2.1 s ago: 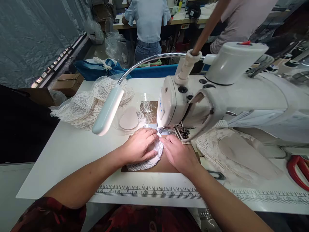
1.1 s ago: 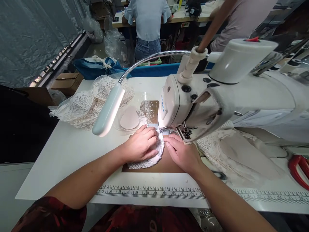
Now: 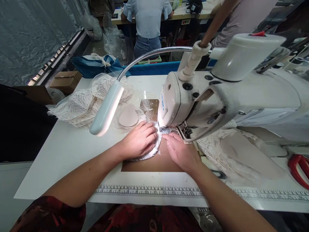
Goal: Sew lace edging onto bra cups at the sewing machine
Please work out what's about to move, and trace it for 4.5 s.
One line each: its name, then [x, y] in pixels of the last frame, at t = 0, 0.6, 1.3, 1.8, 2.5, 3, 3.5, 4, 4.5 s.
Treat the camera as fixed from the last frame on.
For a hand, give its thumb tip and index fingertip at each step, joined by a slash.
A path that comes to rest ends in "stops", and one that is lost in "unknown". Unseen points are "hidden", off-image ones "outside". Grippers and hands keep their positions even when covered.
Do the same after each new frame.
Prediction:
lace-covered bra cup: [148, 143] [149, 142] [149, 141] [149, 137] [147, 131] [148, 131] [147, 129] stops
left hand: [155, 143]/[158, 138] [156, 149]/[163, 141] [154, 142]/[161, 136] [154, 140]/[161, 134] [153, 147]/[158, 140] [152, 141]/[149, 143] [152, 150]/[160, 141] [153, 146]/[159, 135] [152, 149]/[158, 143]
right hand: [170, 141]/[163, 136] [169, 142]/[161, 138] [169, 142]/[161, 136] [170, 142]/[160, 137] [170, 145]/[158, 140] [171, 144]/[161, 140] [172, 147]/[160, 142] [172, 143]/[161, 136] [171, 149]/[159, 147]

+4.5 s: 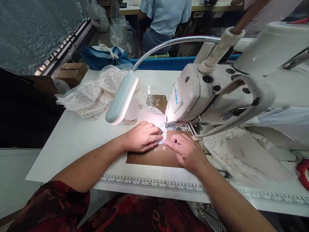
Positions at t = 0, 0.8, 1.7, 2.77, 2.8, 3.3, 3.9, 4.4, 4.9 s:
lace-covered bra cup: [153, 122] [152, 122] [153, 120] [150, 116] [150, 116] [149, 114] [152, 132] [148, 127] [148, 128]
left hand: [158, 143]/[163, 138] [159, 145]/[163, 142] [160, 143]/[165, 137] [159, 136]/[166, 131] [159, 136]/[166, 131] [161, 132]/[164, 127] [158, 159]/[156, 147] [159, 135]/[152, 141] [162, 145]/[163, 143]
right hand: [176, 145]/[164, 142] [174, 149]/[162, 146] [171, 148]/[165, 145] [175, 139]/[166, 132] [175, 139]/[166, 131] [175, 139]/[166, 132] [175, 138]/[167, 134] [170, 141]/[164, 138] [168, 146]/[166, 147]

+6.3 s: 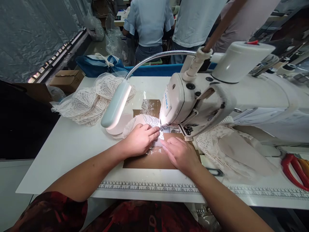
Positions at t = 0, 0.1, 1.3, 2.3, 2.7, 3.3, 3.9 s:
lace-covered bra cup: [144, 126] [144, 125] [136, 121] [148, 169] [149, 176] [151, 172] [150, 176]
small black thread snips: [215, 172] [215, 172] [196, 171] [195, 162] [173, 151] [169, 147] [165, 155]
left hand: [153, 140]/[160, 132] [151, 140]/[159, 132] [146, 129]/[149, 125] [153, 153]/[157, 142] [158, 158]/[151, 159] [159, 156]/[160, 156] [159, 160]/[154, 162]
right hand: [165, 145]/[160, 141] [165, 146]/[160, 141] [202, 174]/[192, 163] [200, 169]/[189, 157] [167, 154]/[160, 144] [167, 149]/[159, 142] [161, 157]/[158, 155]

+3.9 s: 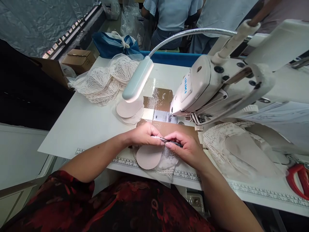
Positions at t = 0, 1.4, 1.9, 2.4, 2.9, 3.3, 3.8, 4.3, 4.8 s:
lace-covered bra cup: [154, 157] [157, 154] [158, 150] [160, 148] [158, 151] [158, 151] [159, 147] [156, 152] [155, 154]
small black thread snips: [171, 142] [174, 138] [176, 136] [179, 136] [168, 138] [168, 138] [178, 135] [174, 133] [172, 139]
left hand: [165, 145]/[159, 147] [151, 136]/[155, 131] [149, 136]/[146, 136] [156, 134]/[149, 137] [159, 133]/[156, 137] [159, 133]/[160, 135] [157, 129]/[157, 130] [165, 139]/[163, 139] [165, 140]/[165, 141]
right hand: [167, 143]/[164, 141] [167, 139]/[164, 140] [170, 137]/[165, 134] [172, 134]/[170, 129] [165, 141]/[161, 129] [166, 139]/[164, 128] [171, 135]/[168, 134] [172, 136]/[168, 128] [167, 141]/[162, 136]

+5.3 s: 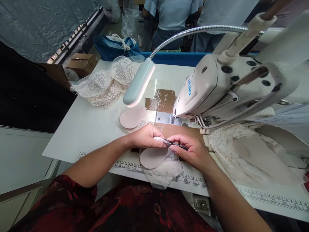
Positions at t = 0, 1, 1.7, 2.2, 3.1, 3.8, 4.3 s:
lace-covered bra cup: [158, 160] [157, 161] [160, 159] [163, 156] [160, 159] [158, 161] [157, 162]
left hand: [169, 147]/[165, 148] [169, 147]/[160, 149] [157, 144]/[156, 141] unknown
right hand: [171, 146]/[166, 142] [169, 145]/[166, 143] [167, 144]/[165, 145] [172, 143]/[169, 144] [171, 148]/[170, 149] [175, 144]/[169, 135] [167, 145]/[162, 141]

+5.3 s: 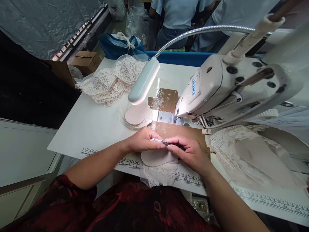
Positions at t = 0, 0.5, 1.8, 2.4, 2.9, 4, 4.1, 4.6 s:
lace-covered bra cup: [158, 161] [159, 160] [174, 163] stops
lace-covered bra cup: [138, 115] [138, 115] [142, 147] [143, 150] stops
small black thread snips: [173, 144] [175, 135] [169, 132] [169, 132] [169, 136] [168, 134] [168, 135] [163, 131]
left hand: [166, 147]/[166, 147] [162, 148]/[162, 143] [158, 139]/[161, 121] [161, 138]/[160, 138] [162, 138]/[160, 139] [162, 138]/[153, 141] [162, 139]/[152, 140] [162, 140]/[157, 141]
right hand: [168, 146]/[163, 142] [175, 138]/[173, 135] [160, 133]/[160, 136] [168, 134]/[163, 129] [164, 137]/[160, 134] [163, 136]/[160, 135] [164, 137]/[161, 135] [160, 133]/[159, 132]

